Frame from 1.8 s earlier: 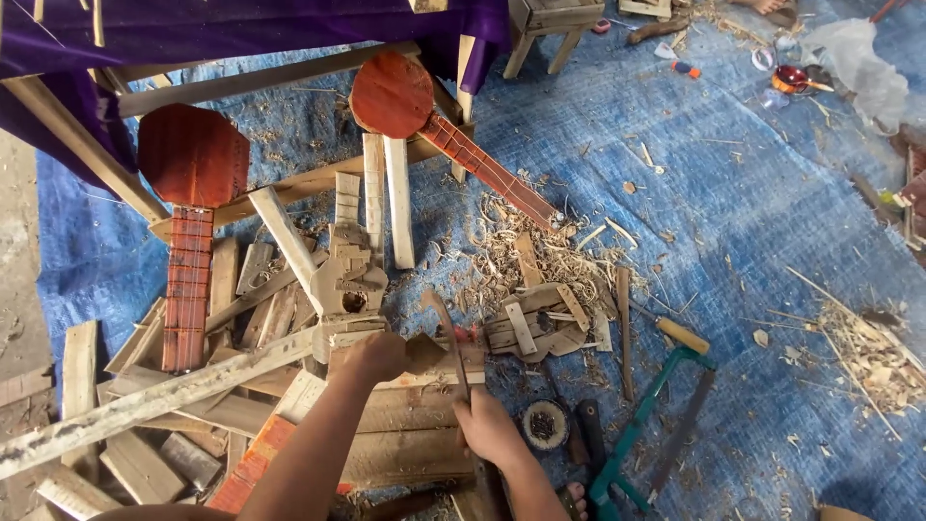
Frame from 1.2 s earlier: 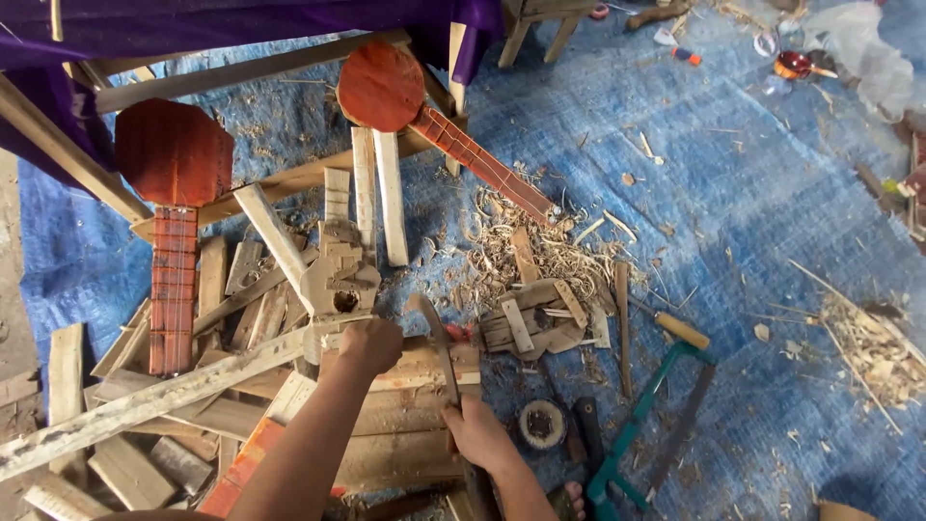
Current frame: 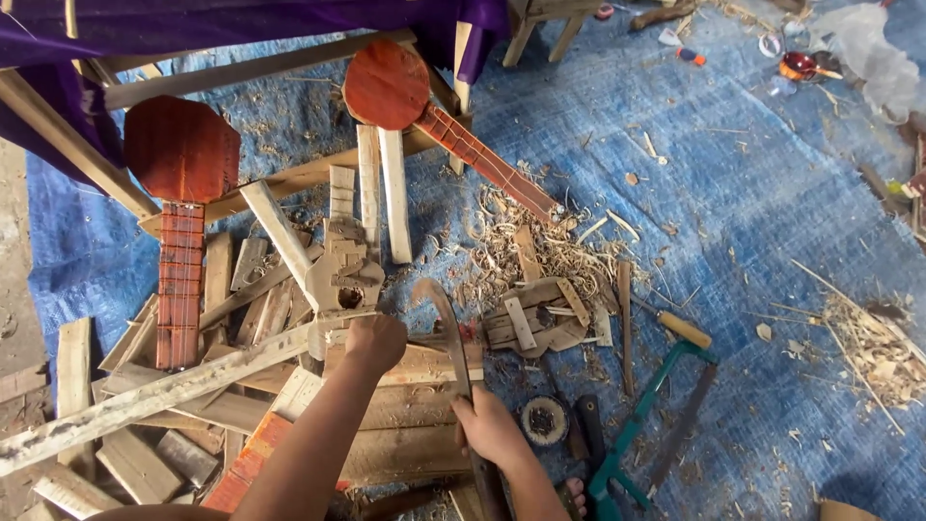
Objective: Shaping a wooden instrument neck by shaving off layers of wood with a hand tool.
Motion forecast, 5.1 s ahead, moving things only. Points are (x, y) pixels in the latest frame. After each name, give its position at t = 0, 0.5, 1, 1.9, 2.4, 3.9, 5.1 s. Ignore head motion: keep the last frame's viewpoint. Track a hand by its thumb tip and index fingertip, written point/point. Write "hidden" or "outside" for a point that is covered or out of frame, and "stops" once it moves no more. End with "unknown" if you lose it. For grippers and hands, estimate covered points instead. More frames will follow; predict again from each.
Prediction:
hooked billhook machete: (460, 370) (457, 371) (447, 378) (455, 390) (457, 395) (499, 429) (432, 388)
small tapered wooden block: (417, 340) (412, 339) (405, 336) (409, 338) (401, 340) (401, 348) (397, 348)
left hand: (388, 342)/(388, 351) (389, 342)/(383, 348) (378, 333)/(382, 343) (415, 345)/(404, 313) (388, 337)/(382, 323) (387, 319)/(392, 328) (376, 326)/(380, 346)
right hand: (451, 399)/(450, 413) (446, 401)/(449, 417) (441, 412)/(441, 430) (453, 415)/(453, 431) (451, 416)/(450, 428) outside (429, 423)/(433, 438)

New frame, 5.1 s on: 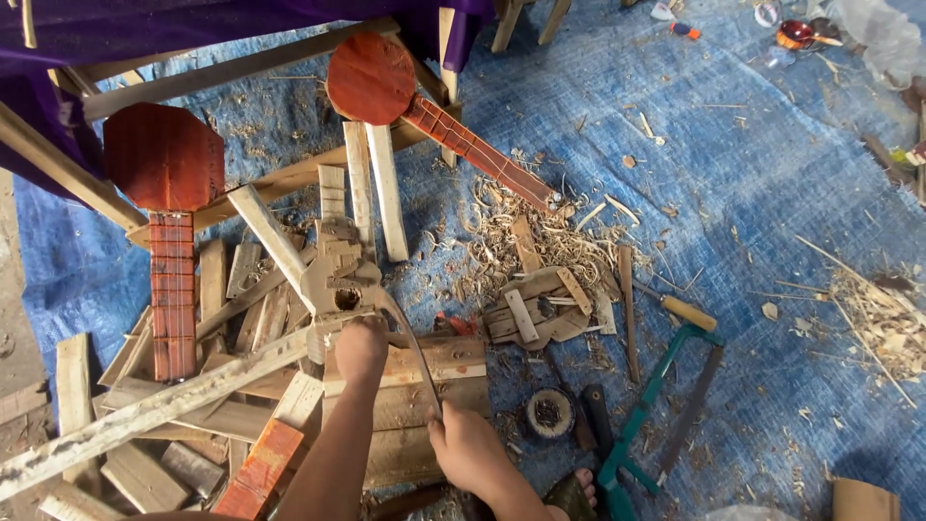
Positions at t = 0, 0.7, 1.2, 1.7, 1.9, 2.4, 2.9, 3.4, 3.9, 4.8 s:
hooked billhook machete: (428, 379) (438, 370) (441, 361) (443, 366) (443, 358) (435, 359) (440, 362) (454, 378) (454, 382) (450, 346)
small tapered wooden block: (394, 340) (398, 342) (399, 335) (396, 334) (395, 328) (396, 332) (399, 329) (399, 333) (410, 345) (414, 341)
left hand: (371, 318)/(376, 338) (375, 321)/(381, 338) (374, 317)/(383, 336) (370, 312)/(379, 332) (362, 307)/(377, 320) (365, 315)/(378, 323) (365, 316)/(374, 325) (373, 335)/(383, 317) (424, 335)/(400, 353) (417, 332)/(412, 363)
right hand: (426, 415)/(431, 429) (431, 408)/(431, 426) (434, 399)/(435, 418) (438, 396)/(438, 409) (439, 395)/(442, 410) (435, 400)/(444, 404) (436, 397)/(443, 411) (445, 399)/(439, 419) (440, 396)/(436, 403) (442, 393)/(438, 399)

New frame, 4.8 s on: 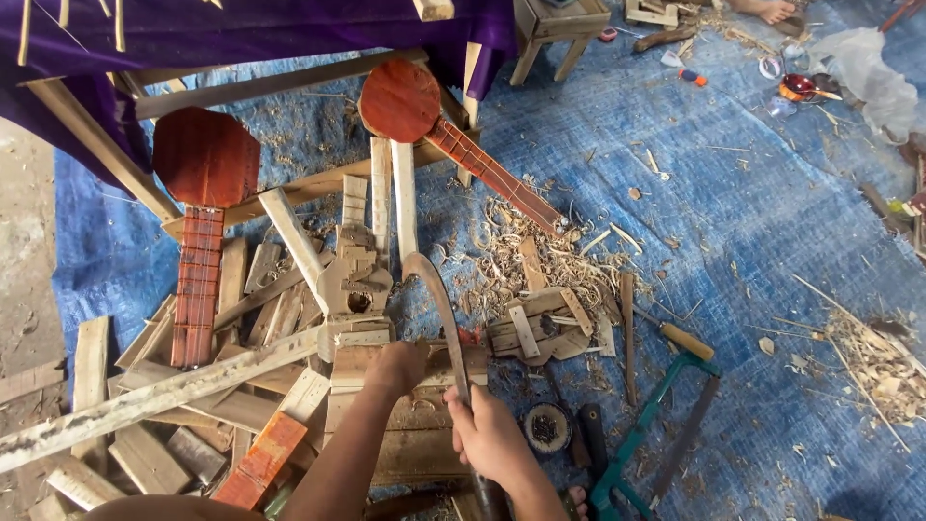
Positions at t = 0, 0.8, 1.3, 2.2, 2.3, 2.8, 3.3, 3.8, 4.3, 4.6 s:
hooked billhook machete: (457, 359) (443, 393) (444, 401) (454, 369) (449, 371) (442, 372) (441, 373) (439, 380) (442, 382) (440, 371)
left hand: (424, 345)/(417, 376) (418, 361)/(410, 362) (418, 373)/(406, 357) (406, 395)/(407, 359) (408, 391)/(408, 359) (412, 387)/(406, 361) (415, 383)/(409, 368) (418, 360)/(410, 364) (417, 354)/(413, 362) (420, 362)/(411, 361)
right hand: (448, 403)/(442, 409) (439, 414)/(429, 409) (440, 419)/(444, 441) (444, 402)/(436, 410) (440, 406)/(435, 412) (436, 407)/(431, 418) (432, 405)/(432, 421) (436, 414)/(429, 420) (438, 417)/(438, 430) (439, 414)/(435, 426)

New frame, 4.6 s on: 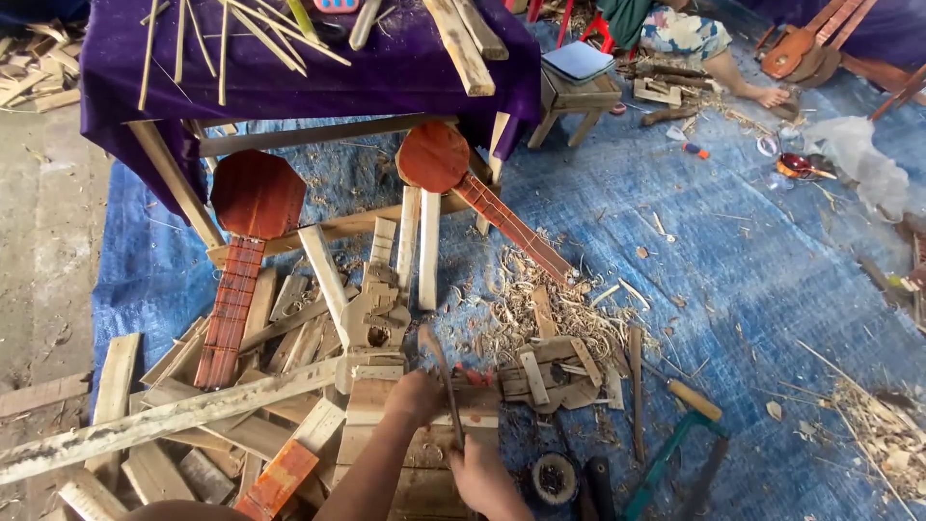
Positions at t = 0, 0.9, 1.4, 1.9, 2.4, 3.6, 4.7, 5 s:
hooked billhook machete: (453, 408) (455, 439) (461, 417) (470, 409) (467, 407) (458, 432) stops
left hand: (431, 399)/(423, 398) (418, 415)/(415, 399) (406, 379)/(410, 387) (412, 388)/(414, 385) (410, 385)/(412, 387) (413, 395)/(414, 392) stops
right hand: (450, 452)/(445, 464) (448, 463)/(452, 500) (453, 448)/(445, 458) (460, 446)/(451, 454) (455, 442)/(453, 462) (446, 455)/(439, 470) (448, 460)/(451, 479) (448, 459)/(438, 477)

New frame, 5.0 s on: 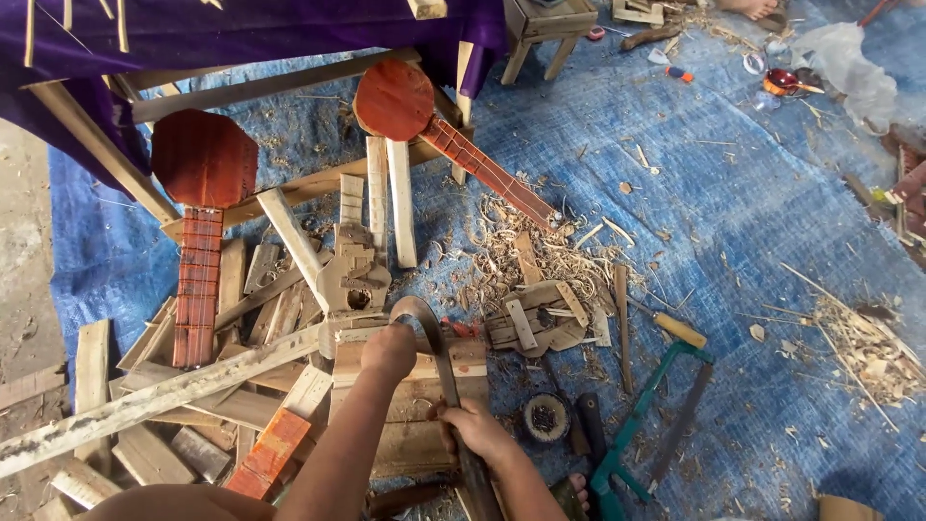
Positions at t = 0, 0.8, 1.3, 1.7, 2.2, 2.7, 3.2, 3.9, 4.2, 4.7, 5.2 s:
hooked billhook machete: (447, 385) (446, 387) (478, 369) (458, 382) (454, 376) (444, 372) (452, 393) (450, 371) (444, 380) (443, 373) (449, 363)
small tapered wooden block: (421, 346) (406, 354) (390, 327) (419, 350) (419, 353) (418, 350) (417, 359) (416, 357) stops
left hand: (401, 348)/(402, 349) (396, 349)/(388, 355) (384, 350)/(385, 340) (421, 365)/(419, 350) (434, 339)/(413, 374) (433, 335)/(410, 379) (426, 341)/(408, 367) (414, 350)/(402, 374) (428, 344)/(415, 372) (419, 354)/(410, 358) (417, 338)/(411, 372)
right hand: (439, 410)/(430, 428) (445, 424)/(436, 429) (468, 402)/(461, 408) (448, 415)/(448, 424) (445, 409)/(445, 417) (439, 405)/(442, 423) (439, 411)/(448, 434) (445, 397)/(441, 410) (440, 406)/(437, 418) (442, 394)/(425, 401) (443, 396)/(440, 405)

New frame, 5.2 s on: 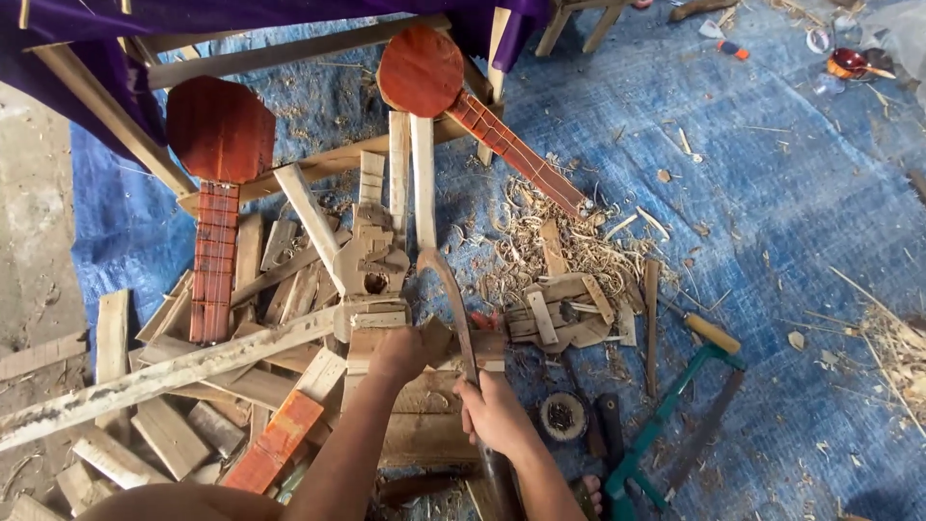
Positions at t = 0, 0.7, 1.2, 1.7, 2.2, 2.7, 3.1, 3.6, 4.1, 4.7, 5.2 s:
hooked billhook machete: (467, 355) (469, 376) (463, 358) (474, 350) (469, 354) (472, 370) (460, 373) (464, 365) (461, 355) (460, 359) (470, 354)
left hand: (435, 326)/(427, 360) (425, 338)/(420, 356) (435, 331)/(426, 359) (431, 340)/(423, 354) (436, 340)/(426, 354) (440, 329)/(425, 356) (428, 343)/(427, 348) (429, 336)/(429, 341) (442, 327)/(427, 357) (432, 336)/(423, 355) (423, 339)/(419, 356)
right hand: (460, 389)/(456, 398) (461, 398)/(465, 414) (454, 391)/(450, 401) (463, 387)/(456, 403) (457, 390)/(457, 407) (466, 392)/(465, 405) (455, 393)/(462, 416) (458, 389)/(460, 410) (457, 391)/(455, 406) (450, 384)/(452, 395) (461, 386)/(460, 400)

